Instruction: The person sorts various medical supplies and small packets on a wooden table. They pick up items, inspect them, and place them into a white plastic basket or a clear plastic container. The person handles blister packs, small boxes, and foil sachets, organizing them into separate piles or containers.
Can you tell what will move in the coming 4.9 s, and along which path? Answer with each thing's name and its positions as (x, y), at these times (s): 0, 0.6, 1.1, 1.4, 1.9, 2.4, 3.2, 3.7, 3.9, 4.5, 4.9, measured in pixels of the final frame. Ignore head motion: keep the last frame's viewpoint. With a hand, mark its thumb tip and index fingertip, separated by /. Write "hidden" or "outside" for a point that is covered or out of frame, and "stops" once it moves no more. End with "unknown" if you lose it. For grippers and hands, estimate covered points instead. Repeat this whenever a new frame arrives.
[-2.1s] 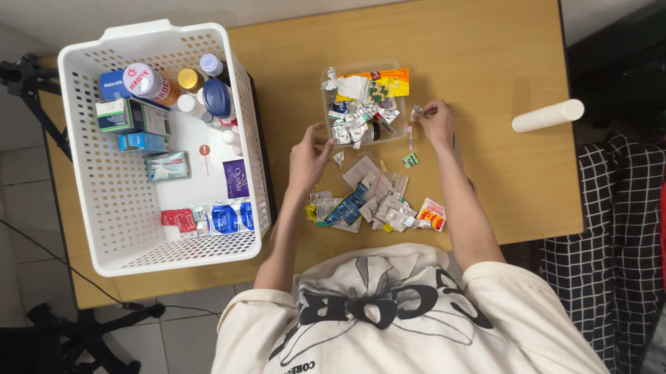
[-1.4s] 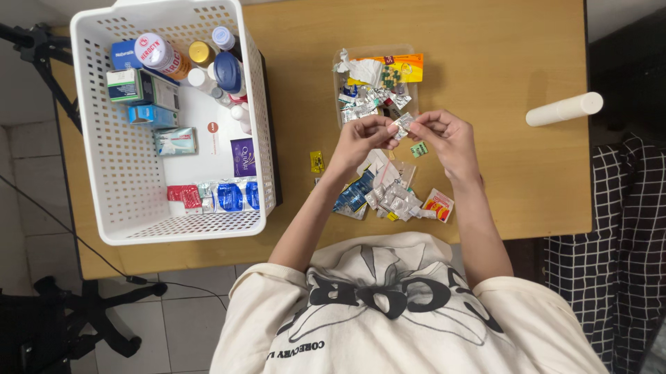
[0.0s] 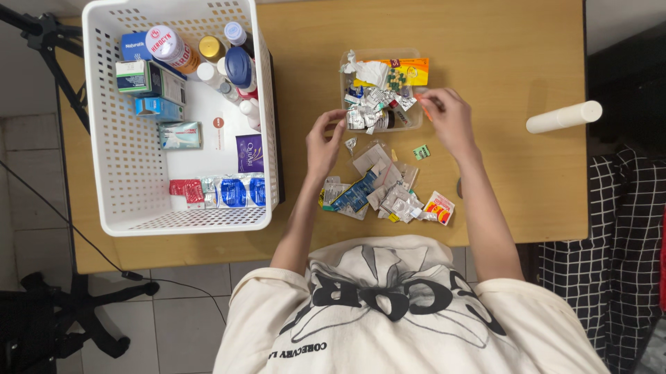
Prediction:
thin orange and white sachet: (425, 107) (395, 100) stops
small green pill packet: (421, 152) (416, 151) (421, 146) (408, 139) hidden hidden hidden hidden hidden hidden hidden
small yellow pill packet: (318, 158) (318, 158) (318, 158) (318, 158) (320, 149) (380, 128) (381, 133) (383, 129) (382, 133) (365, 108) (365, 108)
left hand: (344, 122)/(344, 114) (354, 126)/(357, 114) (325, 148)/(316, 134) (324, 164)/(303, 142) (325, 153)/(318, 148) (382, 132)/(380, 116) (363, 128)/(368, 113) (367, 127)/(374, 110) (368, 131)/(376, 114) (319, 155)/(323, 137) (327, 186)/(328, 161)
right hand: (424, 101)/(426, 99) (415, 151)/(422, 142) (415, 150)/(426, 134) (412, 138)/(416, 130) (407, 109)/(410, 99) (399, 110)/(397, 99) (410, 128)/(412, 106) (414, 117)/(410, 96) (403, 122)/(404, 98) (392, 104)/(391, 92) (383, 166)/(380, 147)

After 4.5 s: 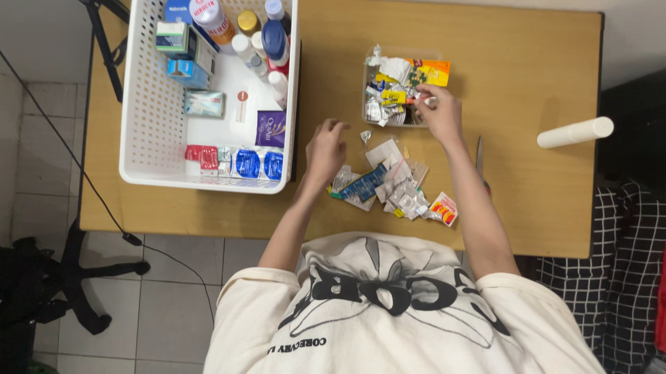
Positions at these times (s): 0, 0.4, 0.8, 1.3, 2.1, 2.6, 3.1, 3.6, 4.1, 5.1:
dark blue foil medicine strip with silver back: (363, 184) (363, 184) (373, 171) (363, 150) (410, 114) (435, 112) (433, 99) (430, 99) (434, 101) (453, 84)
left hand: (340, 145)/(347, 128) (341, 179)/(345, 155) (350, 171)/(347, 159) (350, 153)/(346, 147) (349, 165)/(349, 156) (411, 123)/(413, 115) (405, 135)/(396, 90) (403, 138)/(397, 102) (391, 136)/(418, 127) (393, 89)/(389, 88)
right hand: (416, 105)/(417, 94) (398, 166)/(398, 147) (391, 173)/(395, 160) (408, 161)/(419, 144) (431, 102)/(429, 94) (451, 70)/(445, 56) (461, 68)/(471, 48) (461, 68)/(475, 57) (430, 111)/(456, 36) (481, 73)/(504, 21)

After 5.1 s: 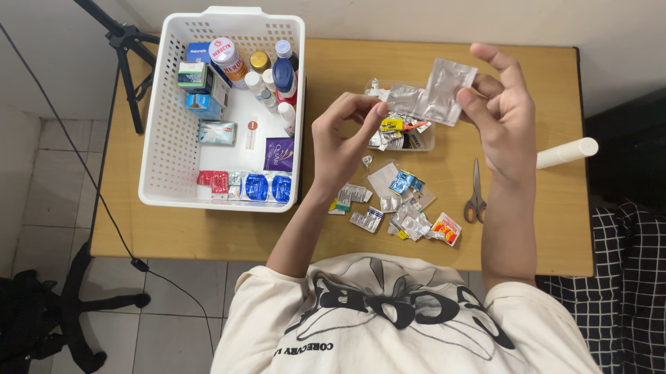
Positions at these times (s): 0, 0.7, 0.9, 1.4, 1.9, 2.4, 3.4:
dark blue foil medicine strip with silver back: (434, 97) (431, 99) (432, 99) (436, 102) (441, 100) (386, 93) (335, 96)
left hand: (385, 107)/(381, 107) (380, 118)/(378, 116) (381, 121)/(377, 118) (384, 124)/(381, 122) (385, 124)/(383, 119) (413, 128)/(411, 117) (293, 108)/(280, 86)
right hand: (462, 92)/(479, 49) (459, 105)/(489, 73) (462, 104)/(489, 80) (467, 106)/(494, 83) (471, 104)/(496, 84) (425, 114)/(410, 100) (347, 96)/(362, 72)

